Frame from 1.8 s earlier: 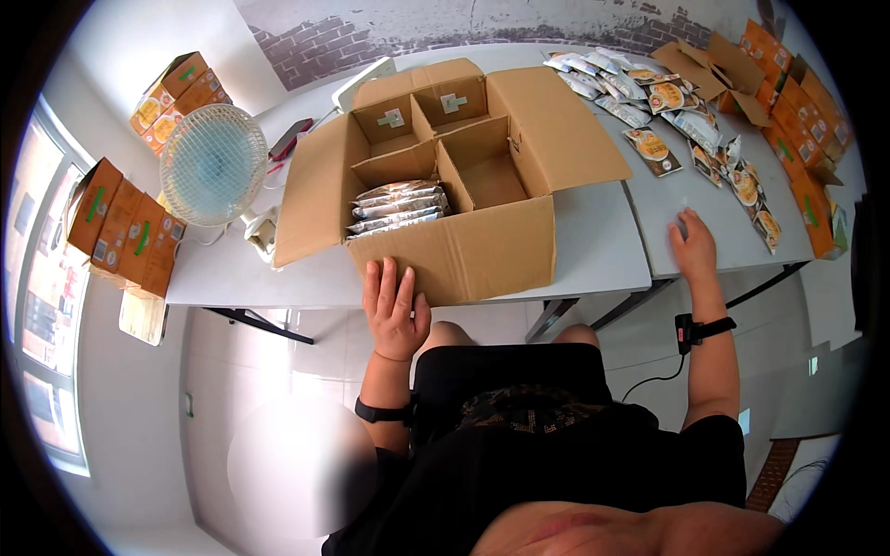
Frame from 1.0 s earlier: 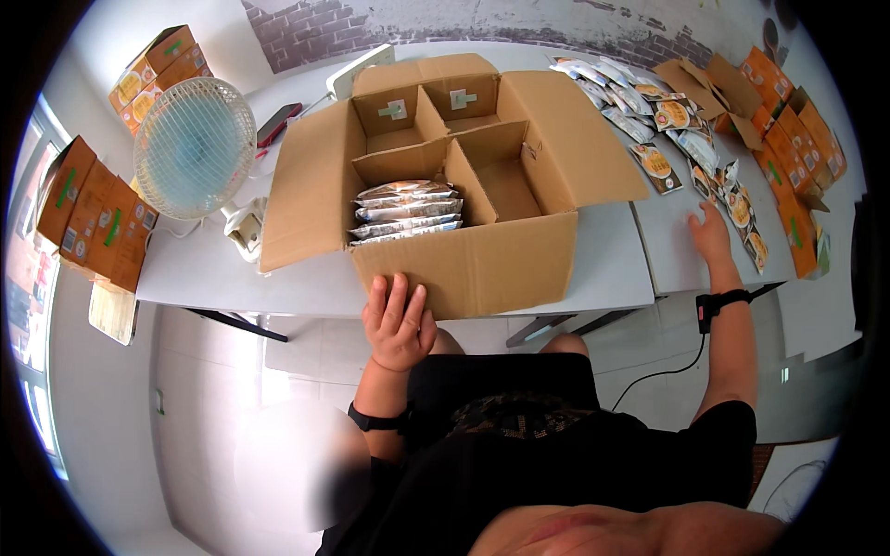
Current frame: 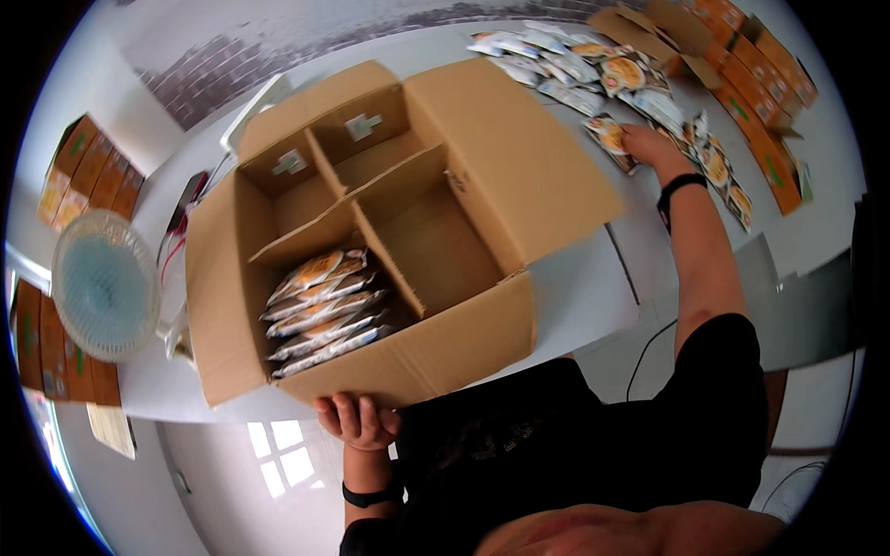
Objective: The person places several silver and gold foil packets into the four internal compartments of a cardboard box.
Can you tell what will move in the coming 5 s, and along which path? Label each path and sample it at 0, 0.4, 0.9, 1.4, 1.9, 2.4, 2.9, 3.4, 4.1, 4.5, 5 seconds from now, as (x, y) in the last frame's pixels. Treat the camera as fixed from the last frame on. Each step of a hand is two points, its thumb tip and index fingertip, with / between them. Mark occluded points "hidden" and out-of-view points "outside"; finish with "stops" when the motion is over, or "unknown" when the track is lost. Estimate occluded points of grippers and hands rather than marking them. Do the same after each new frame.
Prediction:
silver and gold foil packet: (610, 142) (610, 148) (630, 229) (586, 306) (576, 324) (587, 310) (588, 320) (594, 324) (590, 336) (581, 330) (582, 308)
left hand: (376, 415)/(360, 394) (368, 404)/(354, 384) (362, 388)/(348, 364) (363, 385)/(349, 364) (448, 392)/(452, 363) (537, 358)/(555, 321) (538, 362)/(540, 319) (543, 358)/(555, 307) (557, 332)/(557, 257) (563, 309)/(570, 249) (564, 293)/(572, 252)
right hand: (624, 140)/(621, 138) (617, 138)/(605, 115) (618, 199)/(595, 174) (569, 253)/(554, 235) (527, 331)/(522, 269) (528, 327)/(517, 271) (551, 354)/(567, 289) (557, 357)/(579, 296) (576, 337)/(573, 259) (572, 322)/(579, 249) unknown

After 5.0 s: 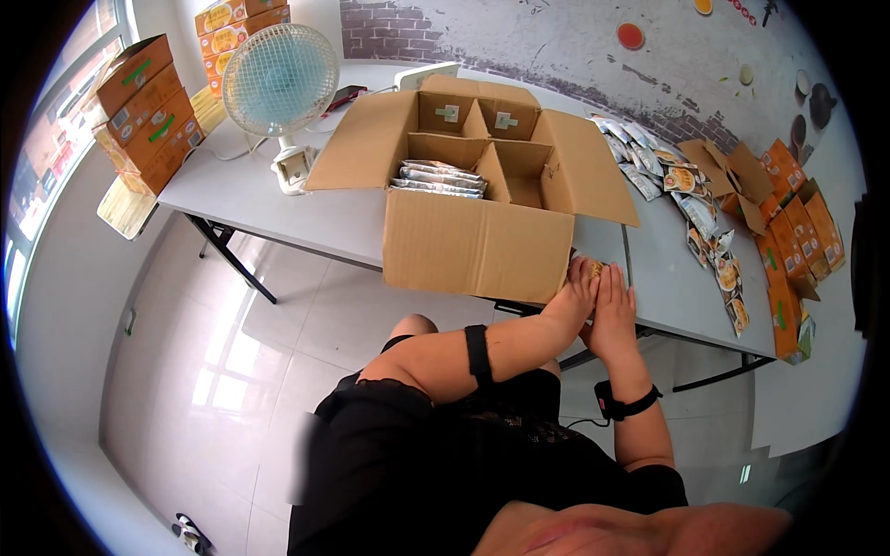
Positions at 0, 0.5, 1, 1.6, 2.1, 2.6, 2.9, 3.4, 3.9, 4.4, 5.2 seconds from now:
silver and gold foil packet: (594, 281) (591, 281) (585, 284) (608, 327) (595, 414) (563, 415) (548, 415) (545, 408) (556, 407) (575, 395) (598, 331)
left hand: (577, 303)/(595, 272) (578, 307)/(592, 269) (580, 306)/(598, 270) (589, 364)/(617, 336) (584, 351)/(610, 322) (585, 349)/(606, 322) (588, 346)/(608, 321) (587, 345)/(606, 320) (586, 343)/(608, 319) (582, 347)/(609, 318) (574, 328)/(588, 304)

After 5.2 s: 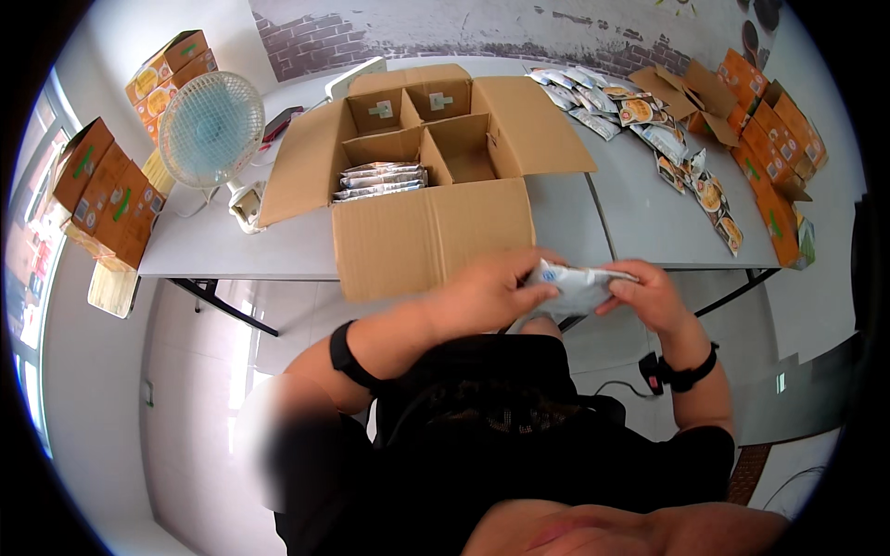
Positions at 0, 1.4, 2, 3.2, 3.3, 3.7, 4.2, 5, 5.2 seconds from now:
silver and gold foil packet: (577, 288) (463, 149) (464, 173) (432, 190) (434, 187) (433, 188) (475, 180) stops
left hand: (548, 292)/(558, 264) (440, 197)/(422, 169) (441, 199)/(424, 160) (429, 212)/(427, 179) (427, 212)/(426, 179) (423, 213)/(423, 178) (420, 213)/(420, 180) stops
right hand: (609, 284)/(592, 270) (487, 117)/(482, 126) (487, 160)/(483, 165) (448, 229)/(452, 212) (447, 230)/(451, 212) (444, 231)/(447, 197) (570, 160)/(568, 150) (668, 186)/(670, 176) (667, 181)/(667, 178)

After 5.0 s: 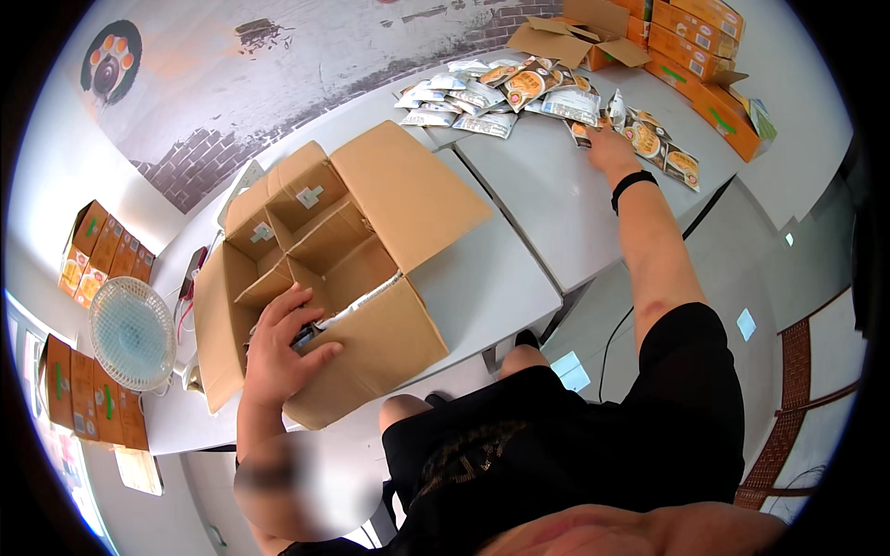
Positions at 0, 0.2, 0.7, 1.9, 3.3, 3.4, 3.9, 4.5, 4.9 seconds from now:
silver and gold foil packet: (580, 133) (577, 132) (581, 134) (583, 147) (469, 317) (470, 313) (464, 313) (471, 307) (477, 311)
silver and gold foil packet: hidden hidden (606, 121) (599, 133) (563, 191) stops
left hand: (336, 351)/(316, 316) (336, 352)/(316, 318) (337, 346)/(317, 313) (336, 345)/(317, 311) (335, 336)/(316, 305) (335, 336)/(316, 304) (339, 338)/(318, 305) (338, 335)/(317, 302) (385, 356)/(371, 319)
right hand: (595, 148)/(594, 135) (592, 143)/(591, 138) (596, 147)/(595, 146) (602, 165)/(605, 163) (502, 291)/(482, 269) (484, 283)/(463, 263) (470, 314)/(447, 281) (461, 308)/(448, 268) (491, 310)/(487, 252)

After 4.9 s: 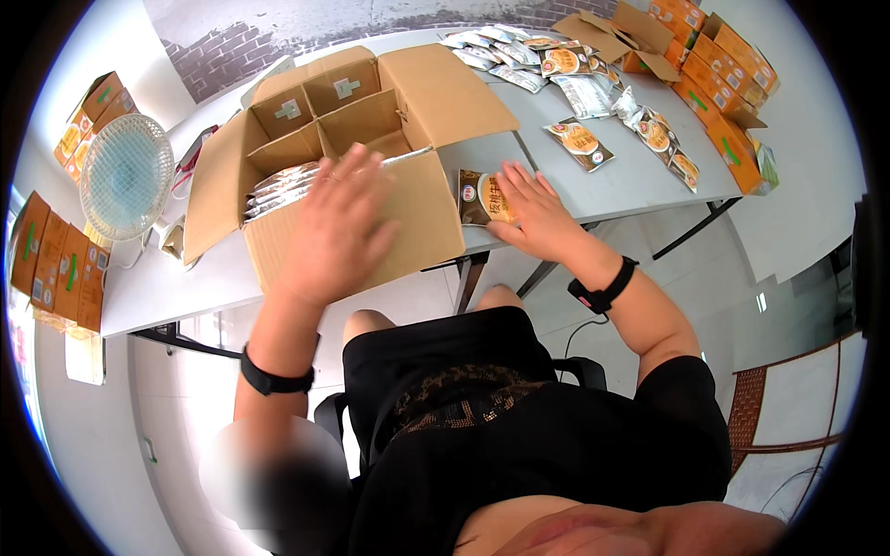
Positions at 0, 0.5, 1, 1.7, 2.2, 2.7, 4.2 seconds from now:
silver and gold foil packet: (494, 199) (508, 199) (506, 208) (506, 198) (508, 202) (512, 216) (371, 127)
left hand: (392, 227)/(393, 182) (499, 257)/(510, 190) (506, 249)/(506, 179) (495, 254)/(496, 213) (503, 235)/(509, 184) (506, 250)/(514, 210) (307, 184)/(300, 155)
right hand: (493, 225)/(501, 173) (509, 257)/(520, 182) (521, 247)/(520, 185) (524, 263)/(533, 203) (519, 245)/(516, 177) (527, 254)/(520, 198) (403, 134)/(390, 118)

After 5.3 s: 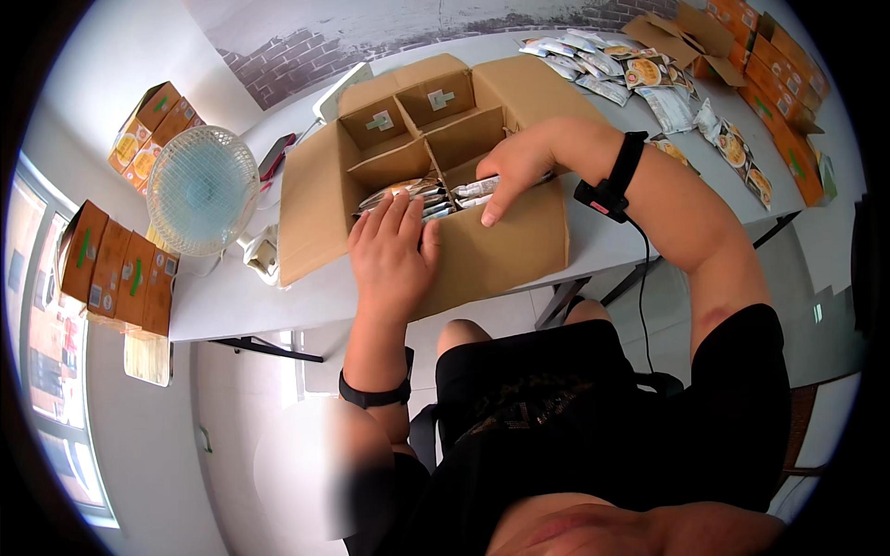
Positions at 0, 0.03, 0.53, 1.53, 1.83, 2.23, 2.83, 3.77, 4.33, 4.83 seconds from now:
silver and gold foil packet: (476, 188) (475, 187) (499, 179) stops
silver and gold foil packet: (670, 152) (670, 152) (670, 152) (629, 174) (590, 221) (593, 220) (600, 220) (605, 226) (607, 227) (615, 209)
left hand: (430, 221)/(417, 200) (430, 222)/(416, 199) (420, 224)/(410, 201) (415, 220)/(402, 200) (420, 223)/(408, 195) (592, 279)/(591, 226) (590, 278)/(597, 201) (590, 279)/(590, 203) (598, 279)/(598, 198) (604, 241)/(605, 188)
right hand: (491, 228)/(494, 194) (491, 228)/(492, 194) (593, 171)/(584, 152) (631, 194)/(642, 155) (600, 246)/(597, 186) (602, 263)/(613, 205) (608, 284)/(610, 231) (607, 282)/(608, 200) (611, 284)/(612, 199) (613, 275)/(620, 211)

